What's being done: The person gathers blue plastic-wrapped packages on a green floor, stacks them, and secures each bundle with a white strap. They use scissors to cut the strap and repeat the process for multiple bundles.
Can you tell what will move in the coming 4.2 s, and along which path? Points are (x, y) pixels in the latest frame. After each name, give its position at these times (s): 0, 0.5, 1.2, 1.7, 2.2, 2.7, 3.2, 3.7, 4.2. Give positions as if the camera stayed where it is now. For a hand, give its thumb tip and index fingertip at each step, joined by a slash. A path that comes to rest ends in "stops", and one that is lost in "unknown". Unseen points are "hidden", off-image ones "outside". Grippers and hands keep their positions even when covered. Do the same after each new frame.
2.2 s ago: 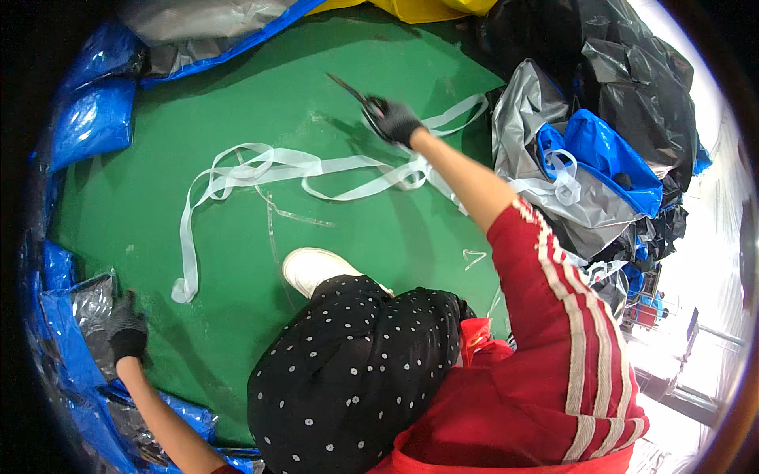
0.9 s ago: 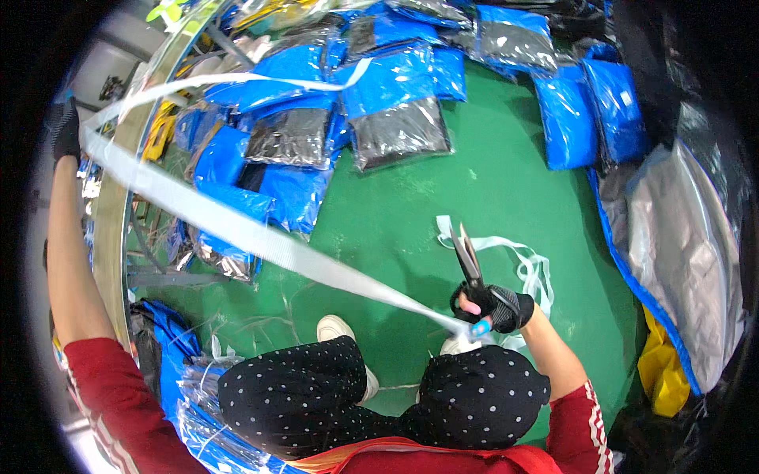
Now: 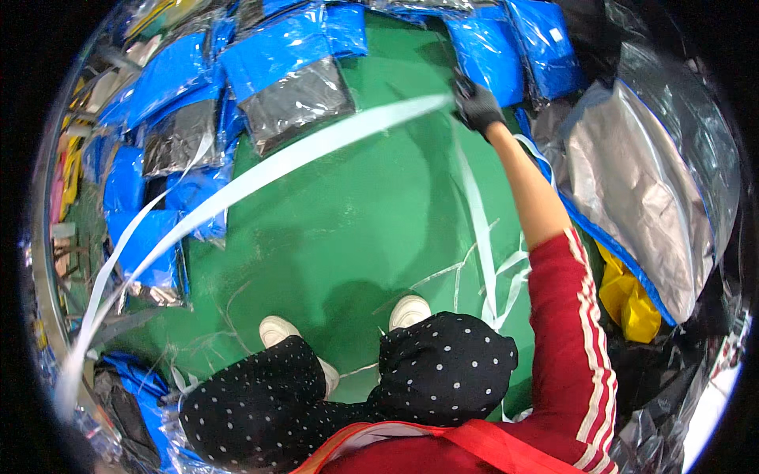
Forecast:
black-handled scissors: (458, 83) (523, 85) (375, 218) (414, 93) (423, 94) stops
long white strap: (296, 154) (305, 240) (369, 225) (369, 225) (369, 225) (319, 284) (305, 270) (293, 275) (414, 170)
blue and black wrapped package: (286, 83) (286, 83) (286, 83) (286, 83) (302, 80) (373, 239) (381, 246) (374, 240) (300, 196)
left hand: (84, 348)/(76, 339) (159, 385)/(154, 373) (223, 312)/(222, 307) (203, 309)/(195, 293) (284, 103)/(276, 110) (344, 285)/(332, 283) (223, 337)/(220, 335) (248, 318)/(244, 315) (272, 288)/(255, 272)
right hand: (456, 89)/(459, 76) (505, 80)/(517, 75) (367, 228)/(371, 224) (407, 132)/(410, 111) (482, 130)/(473, 97) (470, 141)/(448, 113) (530, 129)/(524, 122) (396, 223)/(398, 207) (344, 203)/(352, 162)

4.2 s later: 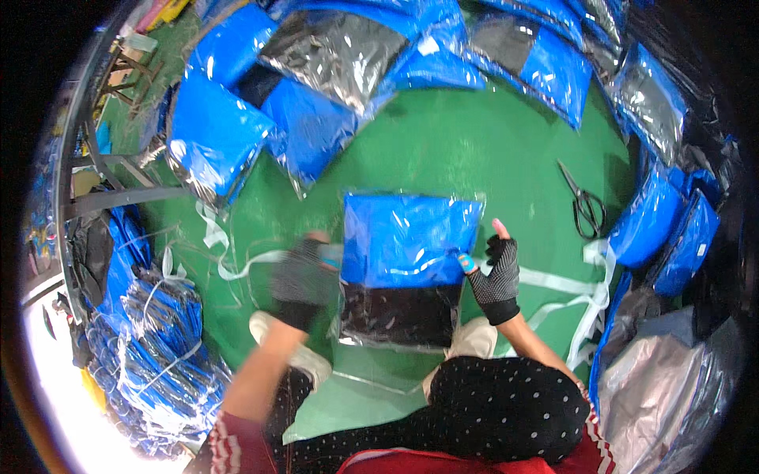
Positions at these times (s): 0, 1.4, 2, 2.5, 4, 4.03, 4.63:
blue and black wrapped package: (338, 47) (413, 277) (403, 270) (412, 248) stops
blue and black wrapped package: hidden outside outside outside (359, 129) (363, 126) (382, 109)
blue and black wrapped package: hidden (414, 71) (414, 71) (414, 71) (414, 71) (414, 71) (357, 129)
left hand: (326, 271)/(319, 245) (320, 257)/(314, 245) (343, 278)/(336, 263) (359, 273)/(342, 249) (283, 173)/(300, 164) (276, 171)/(293, 160) (318, 100)/(322, 114)
right hand: (457, 256)/(490, 222) (426, 319)/(472, 273) (416, 322)/(460, 273) (455, 316)/(466, 278) (443, 96)/(445, 94) (444, 100)/(446, 100) (423, 70)/(417, 84)

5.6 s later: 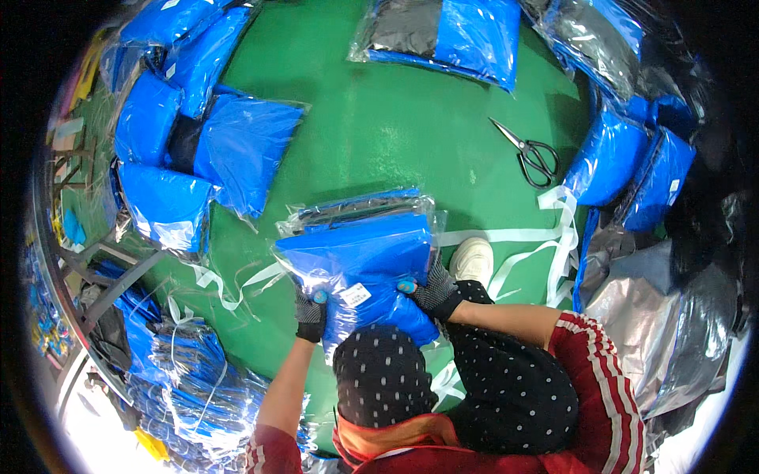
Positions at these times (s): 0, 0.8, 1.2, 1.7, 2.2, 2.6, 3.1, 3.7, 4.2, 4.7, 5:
blue and black wrapped package: (362, 273) (367, 262) (341, 256) (358, 243) stops
blue and black wrapped package: (359, 243) (361, 241) (343, 236) hidden hidden hidden hidden hidden hidden hidden hidden
blue and black wrapped package: (164, 207) (164, 207) (164, 207) (177, 205) (191, 144) (345, 112) (334, 106) (326, 177) (349, 293) (347, 292) (363, 249)
blue and black wrapped package: (237, 148) (237, 148) (237, 148) (264, 149) (443, 29) (365, 111) (336, 102) (290, 169) (340, 313) (343, 312) (371, 278)
left hand: (322, 290)/(304, 276) (346, 303)/(321, 296) (333, 292)/(306, 277) (159, 209)/(132, 190) (153, 171)/(149, 158) (262, 92)/(281, 87) (264, 110)/(292, 111) (187, 248)/(208, 215) (314, 332)/(309, 325) (310, 318)/(319, 315) (298, 327)/(281, 304)
right hand: (396, 286)/(420, 240) (361, 237)/(359, 196) (351, 200)/(348, 176) (253, 128)/(264, 110) (536, 62)/(545, 39) (447, 121)/(453, 105) (357, 65)/(420, 58) (396, 212)/(423, 146) (410, 332)/(418, 289) (420, 317)/(431, 303) (449, 261)/(462, 258)

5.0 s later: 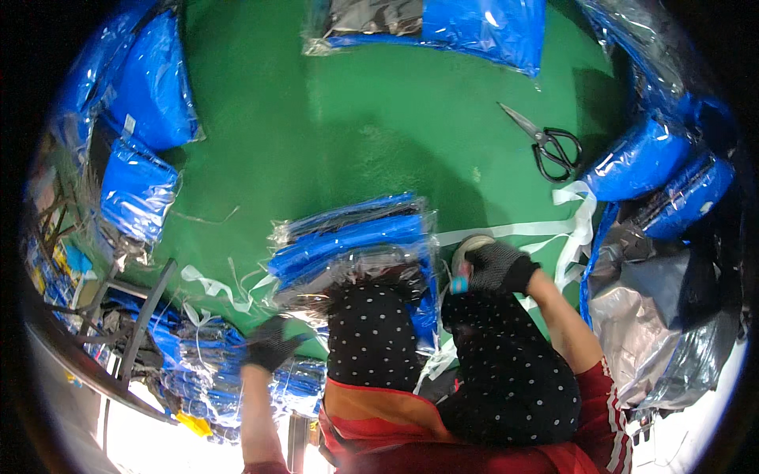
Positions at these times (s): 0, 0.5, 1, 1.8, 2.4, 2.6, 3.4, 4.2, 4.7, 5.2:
blue and black wrapped package: (637, 160) (637, 160) (637, 160) (637, 160) (637, 160) (638, 157) (494, 86) (312, 286) (340, 299) (348, 332)
blue and black wrapped package: (690, 196) (690, 196) (690, 196) (690, 196) (690, 196) (703, 187) (512, 77) (306, 287) (343, 322) (349, 359)
left hand: (305, 340)/(286, 317) (507, 229)/(519, 205) (545, 230)/(549, 212) (500, 221)/(495, 218) (623, 146)/(628, 117) (629, 130)/(621, 112) (392, 35)/(386, 21) (175, 384)/(184, 337) (319, 354)/(316, 341) (285, 345)/(243, 327)
right hand: (444, 287)/(461, 272) (503, 286)/(542, 188) (528, 299)/(577, 207) (507, 244)/(521, 206) (638, 190)/(683, 223) (671, 200)/(688, 215) (564, 136)/(555, 108) (447, 411)/(487, 309) (408, 357)/(426, 310) (401, 332)/(442, 283)

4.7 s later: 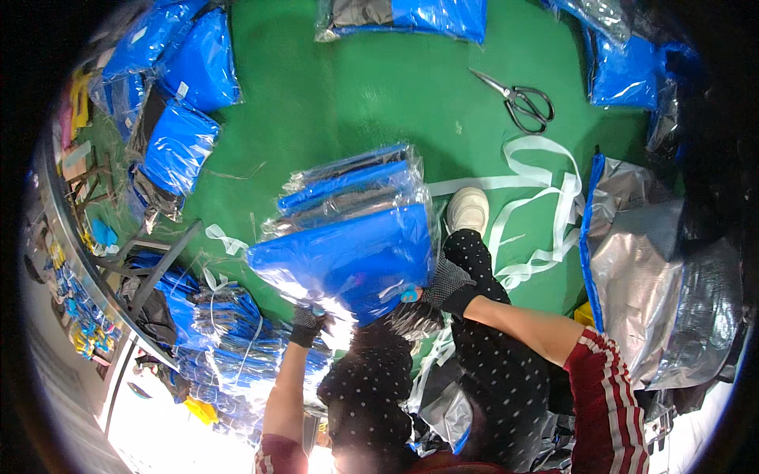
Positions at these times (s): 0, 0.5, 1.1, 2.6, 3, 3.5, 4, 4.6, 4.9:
blue and black wrapped package: (346, 251) (344, 258) (350, 200) hidden hidden hidden hidden hidden hidden
blue and black wrapped package: (346, 267) (342, 274) (348, 215) (367, 219) stops
blue and black wrapped package: outside outside outside outside outside (380, 18) (367, 3) (287, 91) (291, 108)
blue and black wrapped package: (623, 69) (623, 69) (623, 69) (620, 69) (661, 84) outside (392, 17) (341, 31) (333, 32)
left hand: (324, 307)/(323, 297) (288, 266)/(254, 251) (302, 205)/(284, 206) outside (403, 24)/(399, 13) (305, 62)/(329, 57) (328, 49)/(336, 45) (273, 120)/(285, 114) (275, 99)/(276, 93)
right hand: (403, 297)/(423, 257) (391, 251)/(429, 212) (391, 186)/(424, 188) (605, 99)/(608, 117) (657, 124)/(650, 124) (465, 88)/(438, 66) (456, 3)/(471, 8) (287, 87)/(290, 57) outside

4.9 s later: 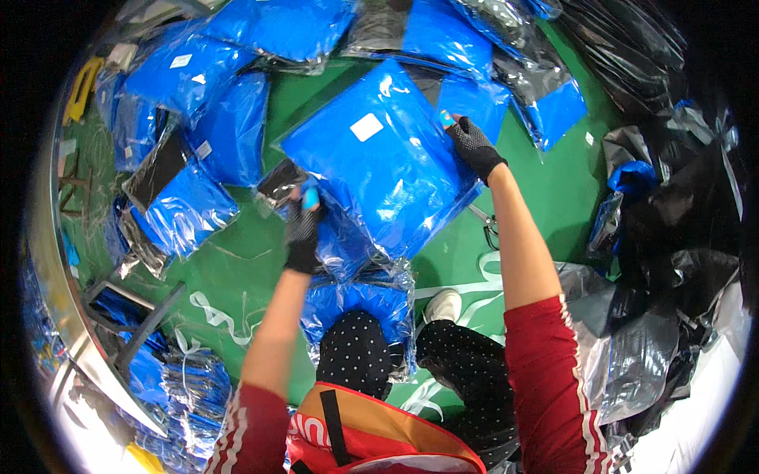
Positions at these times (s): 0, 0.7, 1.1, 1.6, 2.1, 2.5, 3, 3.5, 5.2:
long white strap: (457, 289) (457, 289) (457, 289) (457, 289) (457, 289) (457, 289) (457, 289) (457, 289) (364, 345)
blue and black wrapped package: (326, 219) (331, 217) (340, 268) (355, 352) (349, 329) (339, 320) (352, 307) (365, 302) hidden
blue and black wrapped package: (379, 160) (331, 195) (331, 244) (358, 370) (351, 346) (340, 332) (351, 319) (356, 312) (356, 312)
left hand: (302, 199)/(300, 189) (275, 207)/(295, 198) (189, 224)/(235, 186) (296, 353)/(285, 339) (299, 347)/(284, 338) (298, 350)/(288, 339) (307, 312)/(283, 312) (311, 301)/(282, 289) (376, 434)/(376, 419)
right hand: (438, 124)/(452, 117) (347, 164)/(366, 137) (403, 198)/(414, 132) (394, 368)/(414, 335) (385, 355)/(419, 327) (380, 347)/(410, 320) (397, 296)/(413, 292) (397, 326)/(434, 318) (371, 380)/(371, 357)

